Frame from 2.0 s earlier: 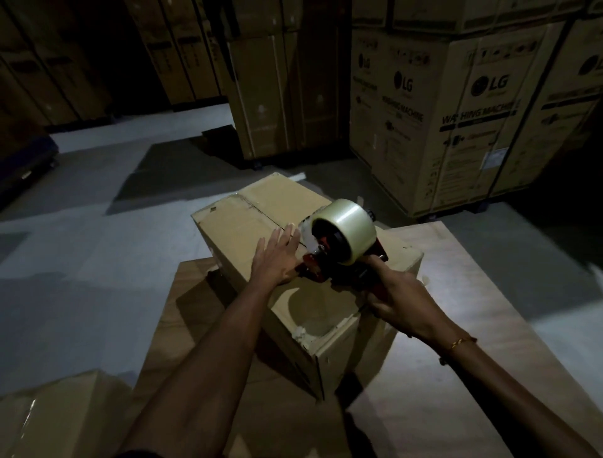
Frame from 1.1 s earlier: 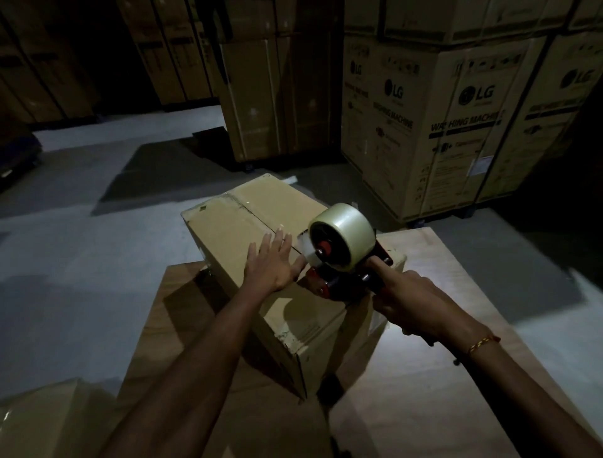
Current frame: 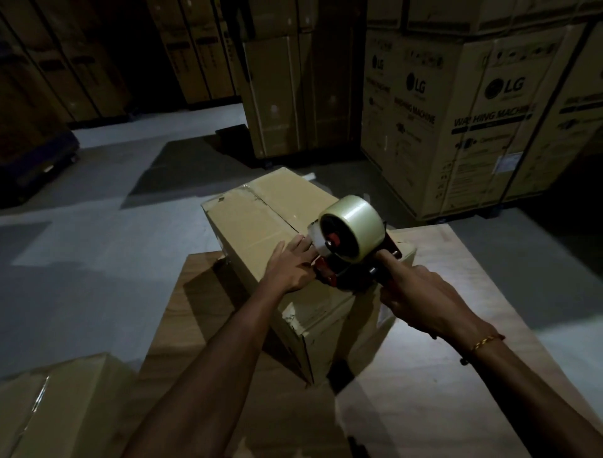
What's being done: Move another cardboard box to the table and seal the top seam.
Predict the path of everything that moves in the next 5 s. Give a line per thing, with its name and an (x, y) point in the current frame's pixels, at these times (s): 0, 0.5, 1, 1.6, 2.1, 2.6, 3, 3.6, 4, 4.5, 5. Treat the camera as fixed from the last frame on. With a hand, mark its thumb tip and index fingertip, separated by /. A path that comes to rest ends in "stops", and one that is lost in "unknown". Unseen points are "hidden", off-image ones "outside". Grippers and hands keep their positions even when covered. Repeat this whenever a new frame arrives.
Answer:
brown cardboard box: (294, 257) (297, 258) (296, 258) (303, 262) (302, 264) (302, 264) (302, 262) (301, 260) (302, 259) (310, 252) (309, 254)
red tape dispenser with clear tape roll: (353, 246) (373, 257) (373, 259) (397, 280) (401, 288) (392, 292) (390, 290) (394, 288) (387, 286) (373, 280) (378, 286)
left hand: (324, 265)/(323, 239) (327, 254)/(312, 231) (338, 278)/(335, 247) (344, 285)/(359, 269) (354, 307)/(366, 274) (343, 303)/(360, 286) (342, 301)/(360, 275) (343, 299)/(359, 276) (339, 298)/(355, 278) (325, 291)/(349, 272) (326, 292)/(352, 272)
right hand: (380, 291)/(367, 256) (401, 302)/(389, 267) (403, 302)/(391, 267) (428, 328)/(416, 293) (429, 339)/(418, 305) (427, 333)/(413, 294) (425, 333)/(411, 293) (428, 335)/(412, 303) (423, 335)/(406, 302) (399, 326)/(389, 291) (402, 331)/(389, 301)

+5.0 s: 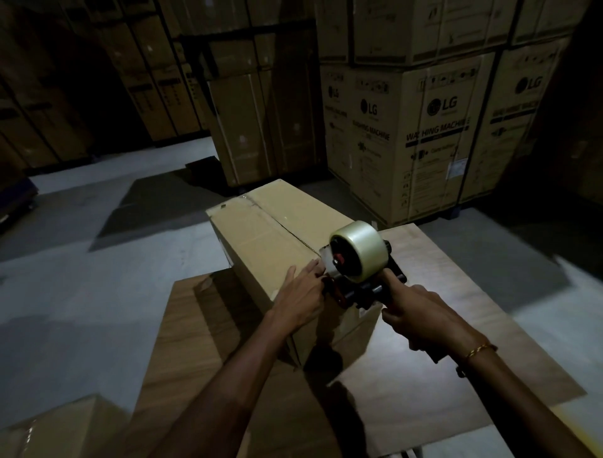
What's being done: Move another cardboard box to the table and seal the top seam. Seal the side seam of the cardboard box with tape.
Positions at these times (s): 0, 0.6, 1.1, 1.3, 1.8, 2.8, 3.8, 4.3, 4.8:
brown cardboard box: (296, 260) (291, 257) (291, 257) (291, 257) (291, 257) (291, 257) (298, 258) (289, 261) (288, 269)
red tape dispenser with clear tape roll: (361, 267) (351, 263) (362, 261) (358, 261) (360, 288) (411, 335) (406, 341) stops
left hand: (316, 287)/(336, 267) (325, 213)/(323, 232) (378, 223)/(367, 216) (362, 227)/(353, 218) (366, 274)/(348, 239) (383, 359)/(397, 298) (349, 269)/(328, 254) (324, 290)/(312, 261) (329, 291)/(311, 271)
right hand: (386, 305)/(371, 281) (383, 295)/(363, 266) (385, 294)/(369, 264) (386, 292)/(369, 269) (387, 323)/(372, 288) (443, 399)/(427, 386) (382, 313)/(375, 308) (361, 281)/(362, 275) (343, 278)/(345, 268)

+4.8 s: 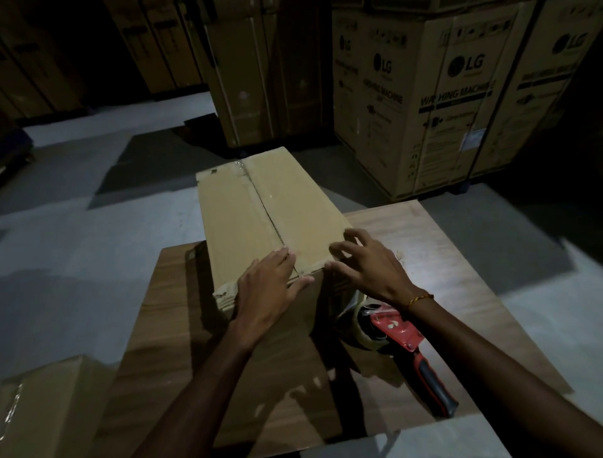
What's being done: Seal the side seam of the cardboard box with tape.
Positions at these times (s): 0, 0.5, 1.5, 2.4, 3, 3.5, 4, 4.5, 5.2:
brown cardboard box: (273, 246) (274, 243) (280, 245) (280, 234) (277, 231) (277, 235) (272, 242) (272, 237) (268, 232)
left hand: (312, 276)/(295, 252) (273, 254)/(276, 249) (248, 178)/(251, 171) (234, 158)/(239, 163) (239, 160)/(242, 164) (240, 175)/(227, 166) (298, 245)/(290, 223) (288, 284)/(290, 249) (223, 269)/(199, 226)
right hand: (329, 263)/(333, 250) (285, 271)/(284, 263) (251, 192)/(254, 186) (242, 157)/(249, 163) (243, 171)/(252, 154) (259, 214)/(261, 199) (304, 237)/(299, 223) (293, 242)/(294, 227) (225, 264)/(250, 241)

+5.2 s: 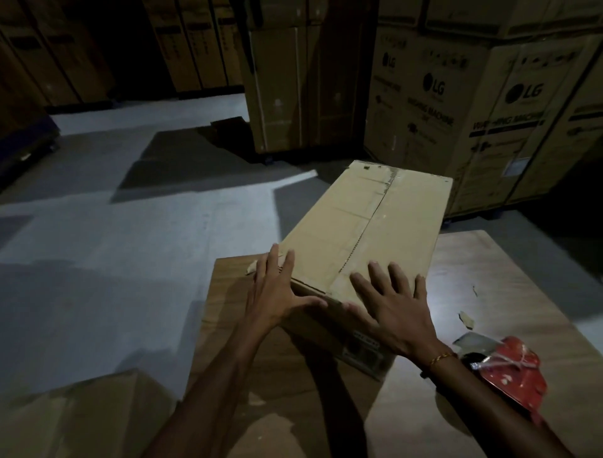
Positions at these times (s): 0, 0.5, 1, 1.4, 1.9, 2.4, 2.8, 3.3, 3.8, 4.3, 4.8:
brown cardboard box: (360, 260) (368, 252) (365, 249) (376, 245) (390, 246) (398, 246) (401, 250) (404, 258) (382, 262) (368, 256) (368, 256)
red tape dispenser with clear tape roll: (501, 376) (501, 376) (501, 376) (501, 376) (502, 371) (503, 371) (515, 344) (494, 264) (360, 208) (323, 197) (324, 218)
left hand: (325, 301)/(290, 248) (320, 284)/(293, 243) (332, 281)/(337, 267) (429, 300)/(421, 279) (439, 322)/(421, 298) (446, 320)/(423, 298) (457, 319)/(435, 301) (411, 250)/(431, 256) (287, 240)/(320, 240) (291, 259)/(325, 289) (298, 263)/(299, 262)
right hand: (354, 303)/(355, 272) (336, 292)/(350, 264) (338, 286)/(350, 269) (448, 343)/(448, 326) (505, 433)/(514, 378) (509, 448)/(524, 378) (529, 392)/(545, 340) (521, 313)/(514, 255) (381, 250)/(385, 215) (337, 236)/(347, 211) (339, 258)/(350, 223)

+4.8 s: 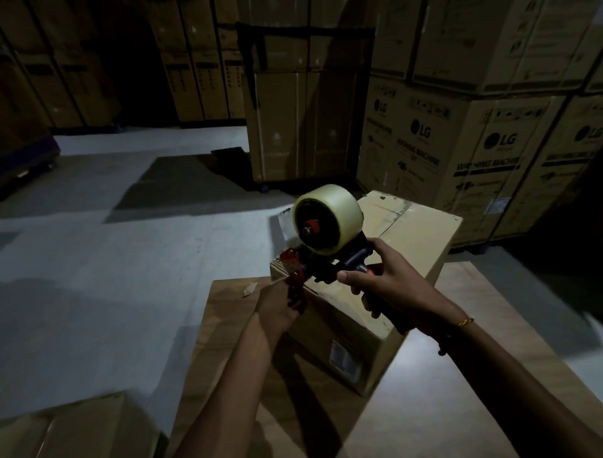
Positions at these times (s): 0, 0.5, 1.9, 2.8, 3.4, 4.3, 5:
brown cardboard box: (366, 281) (366, 281) (366, 281) (366, 281) (369, 276) (375, 280) (382, 281)
red tape dispenser with clear tape roll: (327, 239) (347, 269) (342, 279) (351, 281) (344, 278) (367, 293) (357, 291)
left hand: (298, 283)/(299, 282) (262, 262)/(264, 272) (267, 258)/(266, 265) (278, 256)/(267, 257) (311, 285)/(277, 257) (307, 277)/(273, 255) (317, 304)/(324, 299)
right hand: (340, 276)/(350, 245) (360, 312)/(370, 273) (357, 315)/(366, 272) (365, 321)/(371, 279) (364, 316)/(368, 275) (398, 338)/(396, 296) (396, 335)/(393, 292)

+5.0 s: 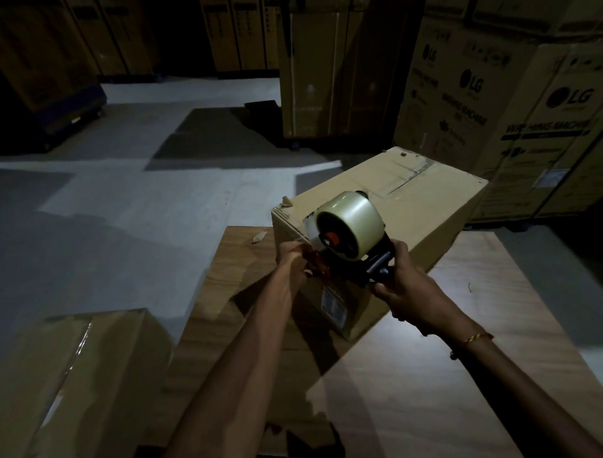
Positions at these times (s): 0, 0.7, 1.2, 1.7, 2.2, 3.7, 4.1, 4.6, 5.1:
brown cardboard box: (375, 234) (377, 238) (381, 240) (382, 241) (379, 240) (362, 233) stops
red tape dispenser with clear tape roll: (351, 242) (368, 257) (373, 258) (374, 258) (398, 283) (397, 278) (376, 280) (389, 280) (377, 277)
left hand: (310, 251)/(317, 246) (322, 245)/(314, 250) (306, 256)/(326, 266) (329, 276)/(335, 271) (339, 273)/(337, 268) (411, 238)/(394, 225) (371, 252)/(368, 231) (411, 240)/(397, 224) (384, 238)/(382, 221)
right hand: (375, 283)/(379, 242) (400, 298)/(406, 269) (403, 299)/(410, 267) (403, 300)/(408, 267) (435, 332)/(438, 298) (421, 315)/(434, 289) (416, 315)/(423, 292) (412, 321)/(427, 292) (406, 317)/(420, 290)

